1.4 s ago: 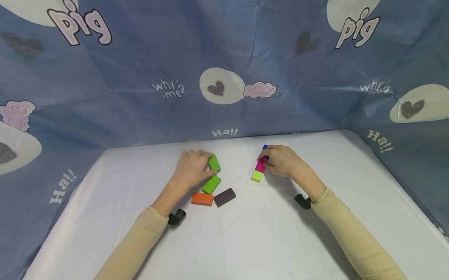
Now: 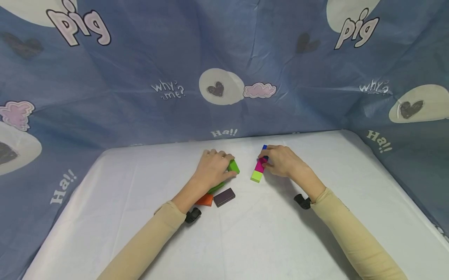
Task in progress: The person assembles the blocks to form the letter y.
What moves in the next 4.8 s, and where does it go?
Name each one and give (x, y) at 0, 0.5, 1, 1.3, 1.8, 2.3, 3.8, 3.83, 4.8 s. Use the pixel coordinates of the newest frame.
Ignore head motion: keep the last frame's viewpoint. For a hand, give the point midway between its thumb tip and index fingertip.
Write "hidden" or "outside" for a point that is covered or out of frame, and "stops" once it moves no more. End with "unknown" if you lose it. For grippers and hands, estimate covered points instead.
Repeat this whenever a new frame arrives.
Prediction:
green rectangular block: (234, 167) (241, 166) (245, 167) stops
left hand: (230, 166) (237, 168) (240, 169) (240, 169) (242, 168) (242, 167) (222, 168) (222, 169) (215, 179)

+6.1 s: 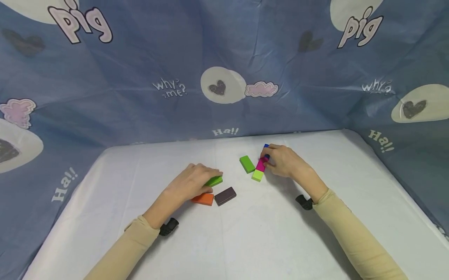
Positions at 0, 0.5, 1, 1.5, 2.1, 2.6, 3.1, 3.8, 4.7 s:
green rectangular block: (214, 181) (212, 182) (218, 182) (221, 180) (221, 180) (222, 179) (224, 177) (227, 174) (227, 169)
left hand: (213, 184) (206, 181) (213, 182) (217, 181) (217, 181) (218, 180) (221, 179) (225, 175) (225, 170)

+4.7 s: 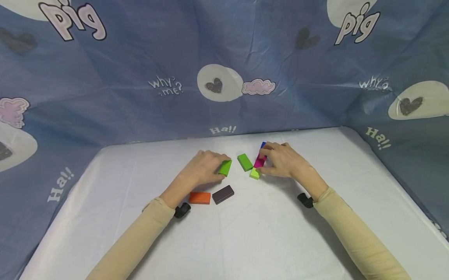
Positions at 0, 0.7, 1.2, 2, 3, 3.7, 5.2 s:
green rectangular block: (224, 167) (226, 162) (229, 158) (230, 153) (233, 148) (237, 149) (238, 148)
left hand: (222, 169) (221, 162) (224, 159) (225, 153) (229, 149) (232, 146) (232, 147)

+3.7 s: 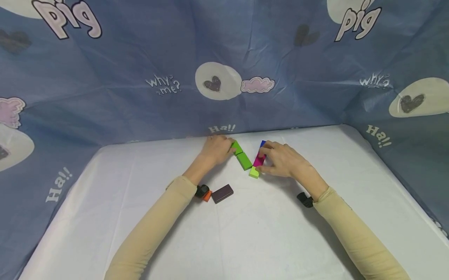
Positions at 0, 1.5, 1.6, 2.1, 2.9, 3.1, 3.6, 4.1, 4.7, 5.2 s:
left hand: (231, 145) (231, 146) (231, 147) (233, 156) (232, 178) (230, 181) (226, 191) (220, 195) stops

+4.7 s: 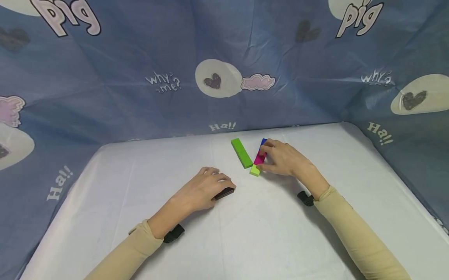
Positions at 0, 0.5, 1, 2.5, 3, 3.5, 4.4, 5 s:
dark purple rectangular block: (224, 193) (224, 193) (226, 192) (242, 188) (247, 186) (249, 185) stops
left hand: (219, 192) (221, 192) (222, 191) (240, 189) (245, 187) (247, 187) stops

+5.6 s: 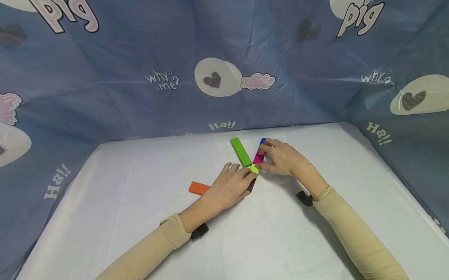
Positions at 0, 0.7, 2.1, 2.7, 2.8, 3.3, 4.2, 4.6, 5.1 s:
left hand: (248, 184) (246, 185) (203, 188) (202, 190) (202, 190) (203, 190) (204, 190) (199, 192) (197, 193)

